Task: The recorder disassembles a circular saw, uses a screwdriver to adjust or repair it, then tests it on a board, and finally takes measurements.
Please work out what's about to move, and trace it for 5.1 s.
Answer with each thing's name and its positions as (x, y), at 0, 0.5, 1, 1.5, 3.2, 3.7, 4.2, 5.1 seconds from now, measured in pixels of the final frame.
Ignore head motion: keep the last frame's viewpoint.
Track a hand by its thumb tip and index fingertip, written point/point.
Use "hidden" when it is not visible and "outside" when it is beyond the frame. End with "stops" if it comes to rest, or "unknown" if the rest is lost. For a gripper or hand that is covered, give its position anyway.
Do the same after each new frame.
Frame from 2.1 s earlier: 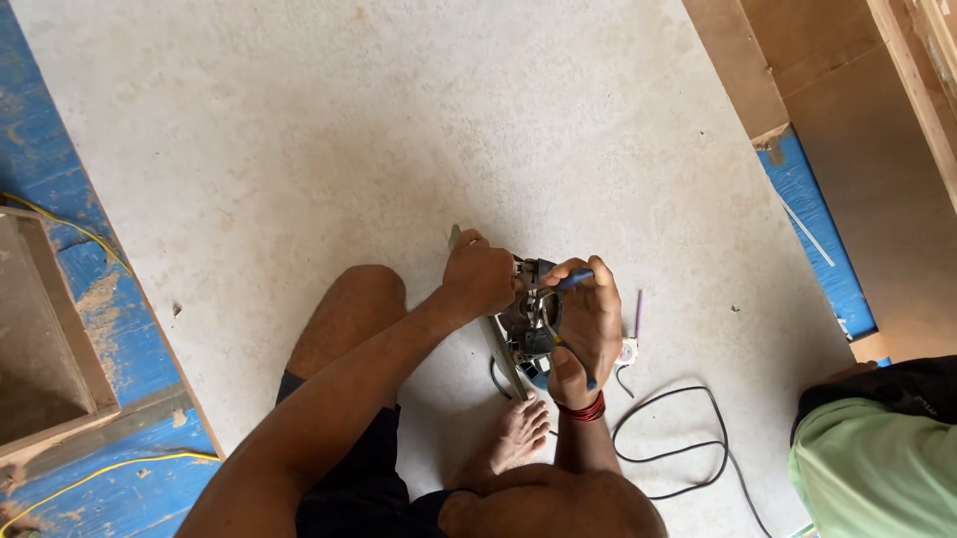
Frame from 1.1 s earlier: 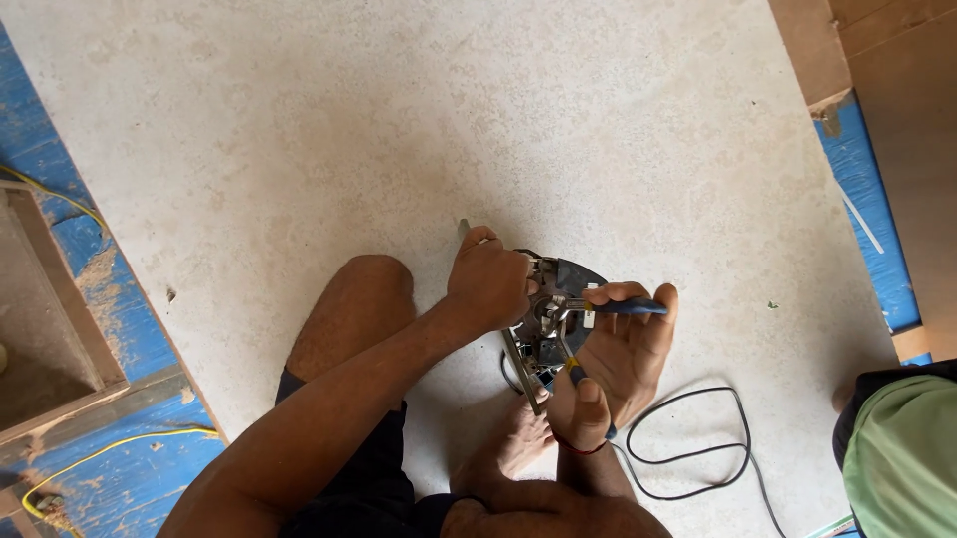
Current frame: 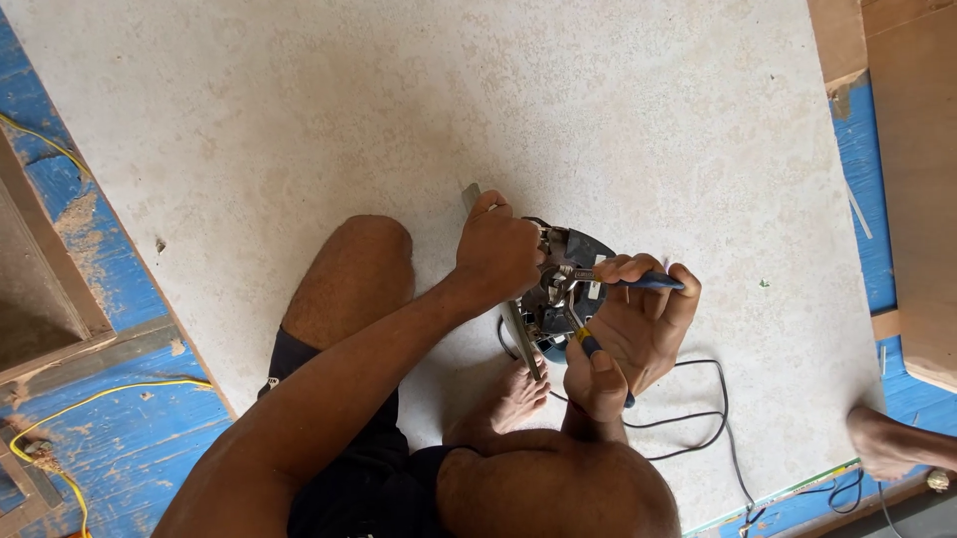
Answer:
blue circular saw: (550, 284) (554, 282) (547, 290) (548, 290) hidden (560, 296) (560, 296) (556, 316)
pliers with blue and yellow handles: (586, 296) (587, 290) (590, 315) (599, 337) hidden hidden hidden hidden
right hand: (596, 343)/(674, 267) (601, 347)/(669, 260) (589, 361)/(660, 256) (587, 382)/(667, 271) unknown

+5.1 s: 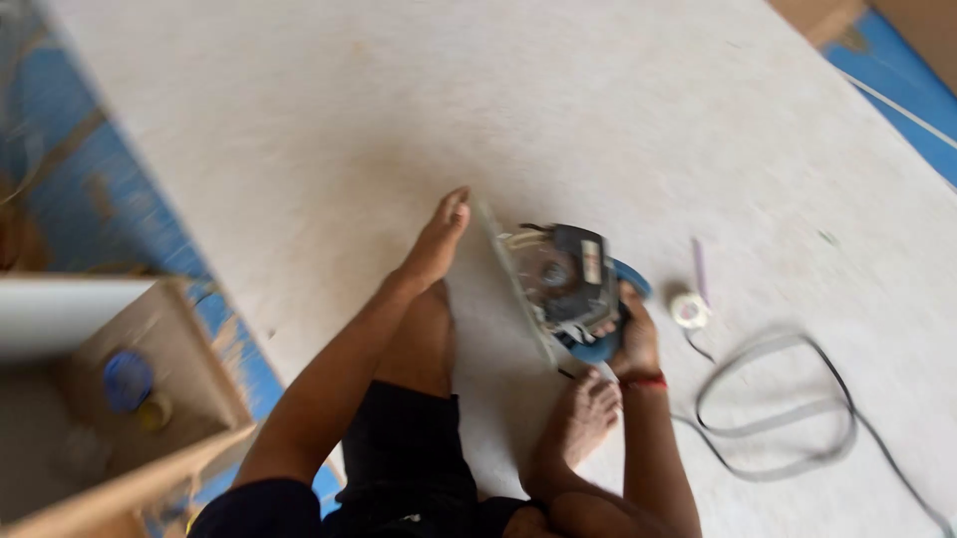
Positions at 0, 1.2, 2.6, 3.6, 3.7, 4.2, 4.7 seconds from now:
blue circular saw: (565, 287) (441, 282) (256, 424) (249, 434) (244, 438) (252, 431) (256, 425)
left hand: (458, 210)/(459, 195) (305, 377)/(270, 384) (294, 393)/(304, 383) (327, 394)/(328, 394) (329, 394)/(329, 394) (333, 397)/(333, 403) (341, 387)/(335, 388)
right hand: (627, 288)/(612, 298) (522, 258)/(515, 271) (267, 398)/(263, 393) (287, 429)/(275, 420) (285, 433)/(272, 425) (296, 430)/(283, 418) (299, 426)/(286, 414)

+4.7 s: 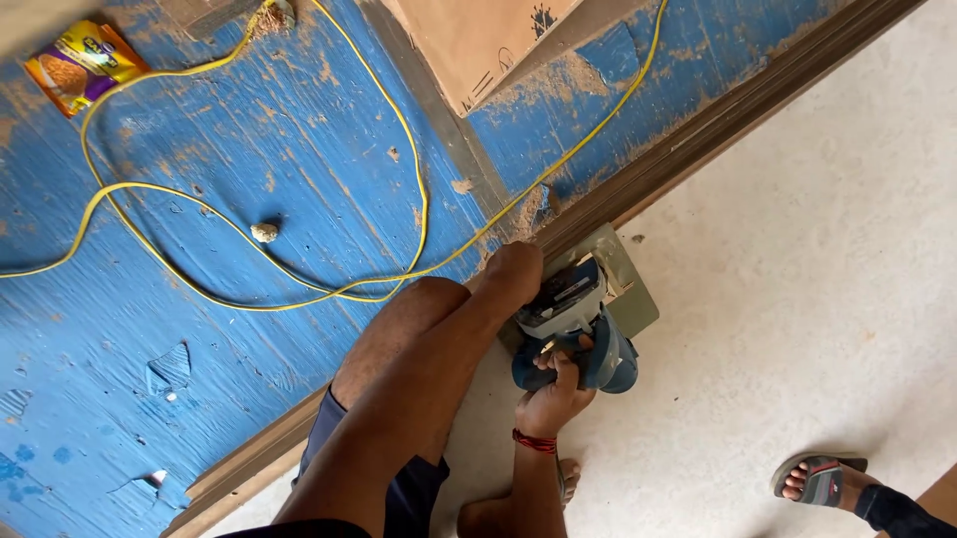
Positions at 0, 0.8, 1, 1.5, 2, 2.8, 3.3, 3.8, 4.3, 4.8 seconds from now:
blue circular saw: (577, 314) (574, 320) (573, 318) (580, 319) (589, 311) (596, 314) (596, 311) (600, 315) stops
left hand: (522, 287)/(519, 277) (513, 288)/(508, 278) (506, 286)/(504, 281) (545, 251)/(540, 252) (616, 229)/(613, 219) (636, 254)/(599, 249) (634, 252)/(611, 252) (639, 269)/(597, 264) (631, 269)/(614, 260) (622, 271)/(620, 246)
right hand: (563, 356)/(577, 338) (570, 347)/(578, 337) (570, 341)/(574, 337) (567, 335)/(571, 335) (577, 332)/(572, 324) (579, 334)/(573, 326) (581, 332)/(574, 325) (583, 330)/(576, 326) stops

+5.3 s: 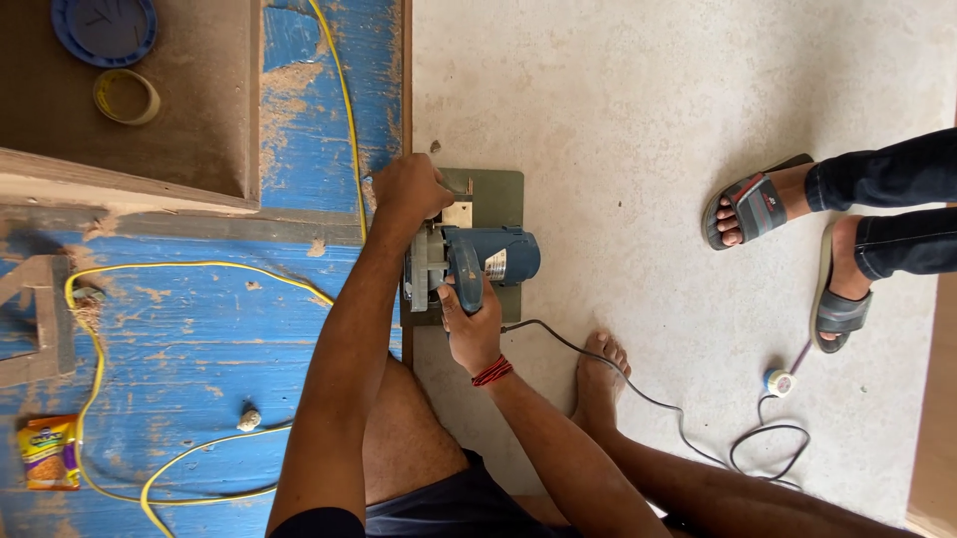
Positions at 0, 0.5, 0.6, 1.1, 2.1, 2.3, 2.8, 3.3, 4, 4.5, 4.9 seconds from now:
blue circular saw: (467, 251) (468, 255) (467, 254) (464, 256) (477, 256) (476, 255) (464, 258) (455, 263) (445, 265) (444, 255) (444, 231)
left hand: (443, 203)/(436, 189) (444, 228)/(441, 216) (442, 235)/(440, 215) (440, 223)/(437, 218) (418, 177)/(416, 172) (413, 174)/(410, 174) (361, 236)/(359, 231) (384, 295)/(389, 293) (383, 302)/(384, 302) (380, 298)/(386, 294) (387, 277)/(387, 271)
right hand: (441, 287)/(445, 283) (440, 288)/(445, 285) (438, 286)/(444, 286) (425, 283)/(436, 283) (429, 286)/(442, 292) (426, 285)/(441, 291) (437, 295)/(437, 278) (438, 279)/(443, 266) (438, 278)/(439, 265) (438, 270)/(436, 267) (440, 238)/(437, 238)

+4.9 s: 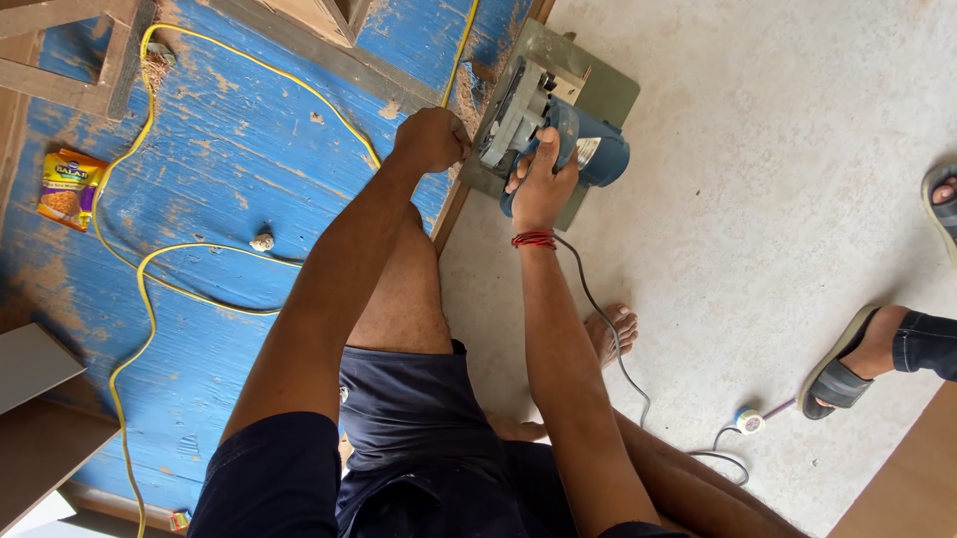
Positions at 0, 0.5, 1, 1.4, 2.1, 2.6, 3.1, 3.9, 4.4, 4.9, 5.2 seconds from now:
blue circular saw: (553, 126) (573, 84) (588, 45) (588, 29) (536, 172) (530, 187) (534, 181) (534, 184) (537, 182) (544, 179) (550, 180)
left hand: (464, 156)/(466, 151) (449, 142)/(454, 146) (457, 156)/(448, 170) (455, 151)/(451, 157) (451, 147)/(447, 152) (478, 139)/(482, 143) (476, 149)/(475, 154) (455, 132)/(455, 136) (478, 96)/(482, 96) (518, 155)/(528, 138) (524, 154)/(533, 142)
right hand: (551, 127)/(538, 133) (589, 75)/(565, 88) (617, 25)/(586, 44) outside/(596, 18) (549, 190)/(533, 193) (538, 213)/(523, 213) (534, 206)/(521, 208) (522, 202)/(517, 206) (512, 202)/(509, 205) (508, 193)/(506, 199) (508, 194)/(508, 204)

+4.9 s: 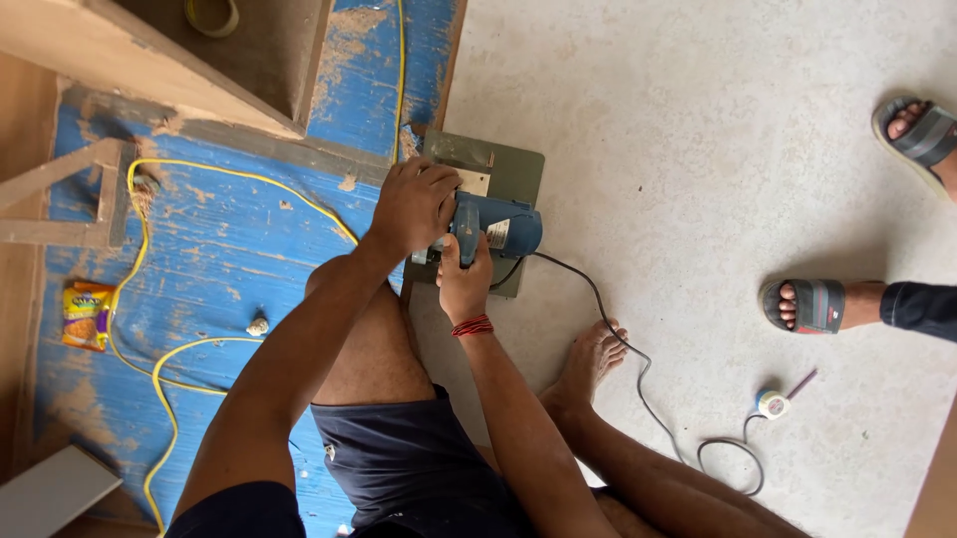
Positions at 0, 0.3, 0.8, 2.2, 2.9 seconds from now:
blue circular saw: (478, 215) (482, 215) (481, 221) (591, 243) (593, 233)
left hand: (448, 200)/(454, 183) (453, 198)/(458, 185) (324, 184)/(354, 169) (413, 167)/(430, 173) (425, 177)/(435, 177)
right hand: (446, 236)/(449, 241) (445, 237)/(451, 245) (496, 222)/(484, 226) (668, 254)/(633, 265) (670, 259)/(638, 257)

